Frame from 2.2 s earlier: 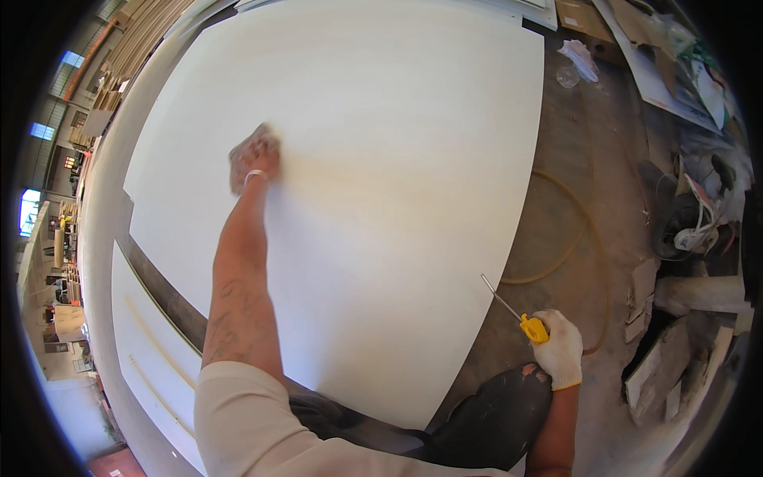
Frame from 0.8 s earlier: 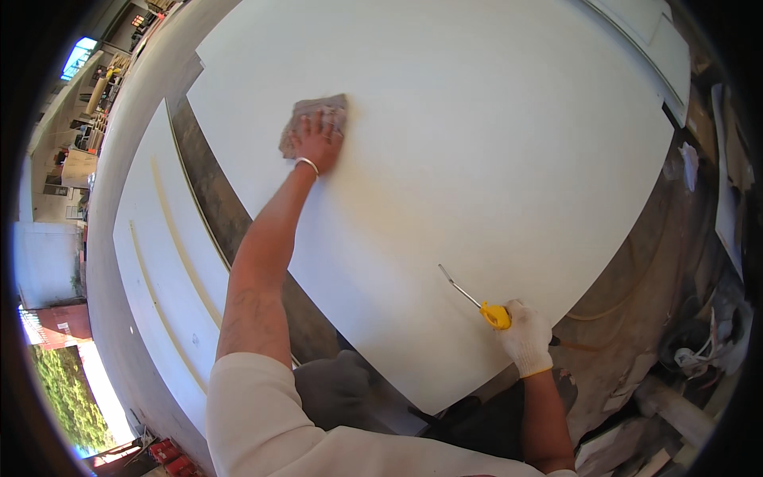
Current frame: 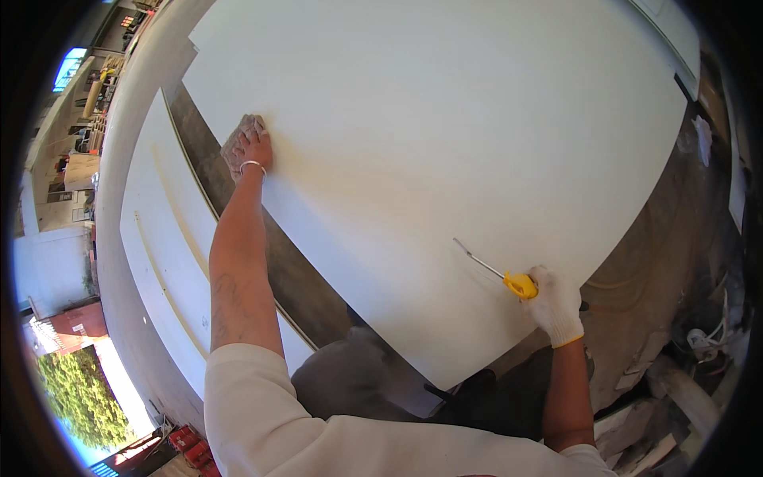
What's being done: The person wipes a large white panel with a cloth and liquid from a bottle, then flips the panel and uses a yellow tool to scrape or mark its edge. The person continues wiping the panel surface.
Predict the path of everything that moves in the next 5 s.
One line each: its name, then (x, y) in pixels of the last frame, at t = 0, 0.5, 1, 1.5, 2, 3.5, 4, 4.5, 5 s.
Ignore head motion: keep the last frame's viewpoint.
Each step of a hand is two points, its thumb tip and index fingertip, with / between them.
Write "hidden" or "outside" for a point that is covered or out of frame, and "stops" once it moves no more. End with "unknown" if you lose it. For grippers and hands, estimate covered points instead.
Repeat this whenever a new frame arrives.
brown wiping cloth: (244, 144) (495, 327) (352, 135) (403, 298) (266, 129) outside (340, 22) outside outside
yellow air blow gun with hose: (520, 285) (568, 290) (529, 341) (490, 357) (407, 319) (334, 149) (323, 80) (294, 87) (271, 113)
left hand: (275, 134)/(263, 125) (473, 365)/(500, 358) (400, 142)/(403, 111) (398, 331)/(421, 315) (287, 149)/(287, 124) (362, 14)/(376, 1) (325, 38)/(344, 29) (279, 9)/outside (290, 1)/outside
right hand: (529, 293)/(532, 282) (571, 299)/(573, 290) (541, 343)/(542, 336) (499, 365)/(504, 352) (415, 324)/(422, 302) (335, 148)/(345, 143) (321, 80)/(330, 75) (294, 90)/(301, 79) (270, 114)/(279, 107)

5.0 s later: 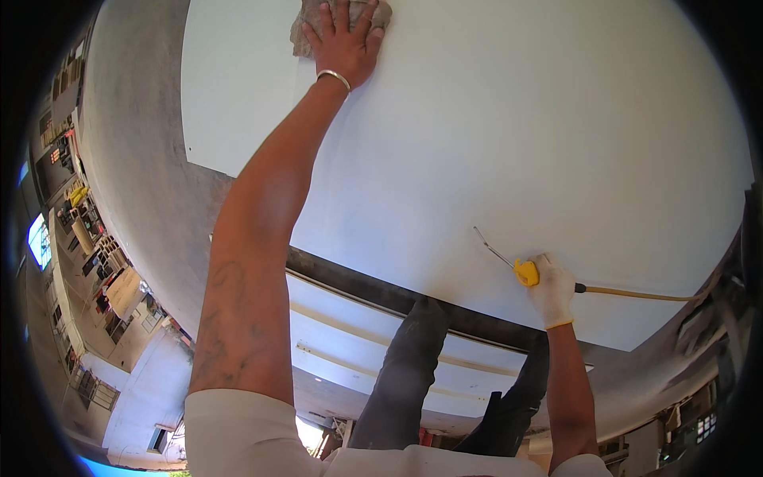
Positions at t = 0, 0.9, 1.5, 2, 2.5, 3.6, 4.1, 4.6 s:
brown wiping cloth: (339, 20) (523, 169) (318, 202) (375, 226) (411, 229) (442, 242) (375, 84) outside
yellow air blow gun with hose: (527, 273) (556, 313) (529, 320) (525, 327) (527, 324) (518, 325) (567, 230) (600, 131)
left hand: (381, 40)/(375, 11) (528, 209)/(546, 188) (346, 197)/(326, 177) (391, 252)/(397, 230) (420, 255)/(424, 235) (447, 279)/(463, 260) (427, 104)/(408, 77) (439, 20)/outside
right hand: (527, 275)/(532, 264) (557, 314)/(559, 306) (534, 322)/(534, 311) (531, 328)/(530, 319) (532, 328)/(530, 317) (524, 326)/(522, 316) (566, 234)/(574, 218) (612, 134)/(617, 122)

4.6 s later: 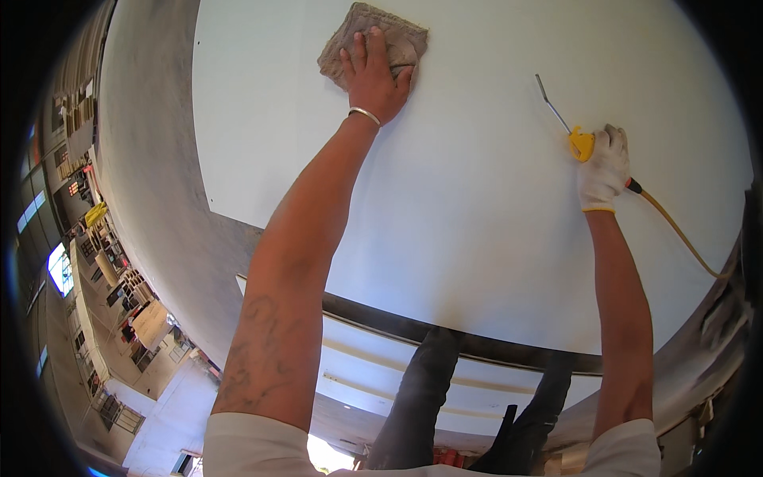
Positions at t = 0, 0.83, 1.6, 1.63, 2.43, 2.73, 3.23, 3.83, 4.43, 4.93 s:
brown wiping cloth: (373, 49) (467, 31) (468, 29) (469, 27) (468, 29) (468, 30) outside outside outside outside
yellow air blow gun with hose: (582, 144) (573, 149) (595, 170) (593, 166) (618, 127) (619, 119) (620, 123) (620, 123) stops
left hand: (412, 66)/(387, 29) (487, 73)/(495, 34) stops
right hand: (594, 144)/(597, 131) (592, 159)/(594, 143) (589, 170)/(625, 153) (586, 166)/(625, 150) (625, 124)/(633, 117) (629, 119)/(637, 114) (628, 123)/(637, 117) (625, 126)/(639, 101) (631, 116)/(643, 96) (629, 115)/(641, 96)

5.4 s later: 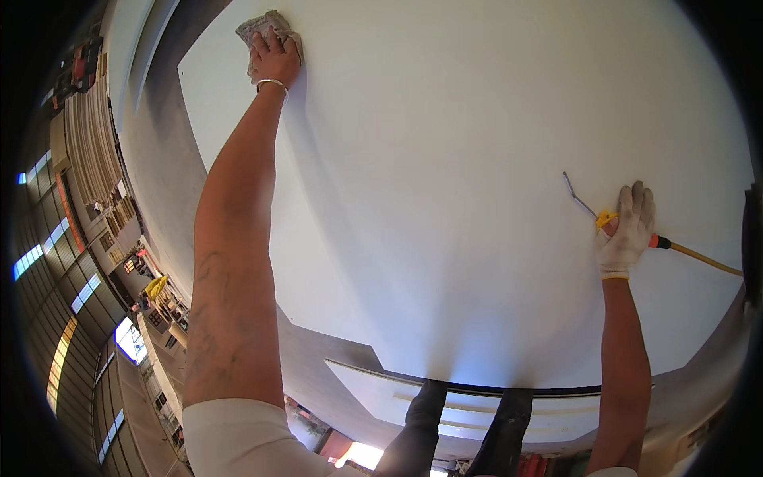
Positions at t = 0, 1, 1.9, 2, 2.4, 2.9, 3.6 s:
brown wiping cloth: (269, 41) (306, 117) (485, 148) (478, 155) (442, 163) (583, 166) (603, 70)
yellow air blow gun with hose: (607, 221) (606, 215) (595, 201) (648, 222) (673, 220) (669, 234) (667, 231)
left hand: (290, 37)/(270, 26) (340, 109)/(307, 93) (535, 164)/(506, 125) (520, 166)/(493, 130) (475, 176)/(448, 144) (589, 215)/(607, 181) (611, 120)/(627, 87)
right hand: (614, 211)/(627, 185) (616, 211)/(625, 183) (611, 200)/(621, 173) (651, 213)/(662, 189) (676, 219)/(688, 201) (674, 228)/(686, 207) (672, 224)/(683, 201)

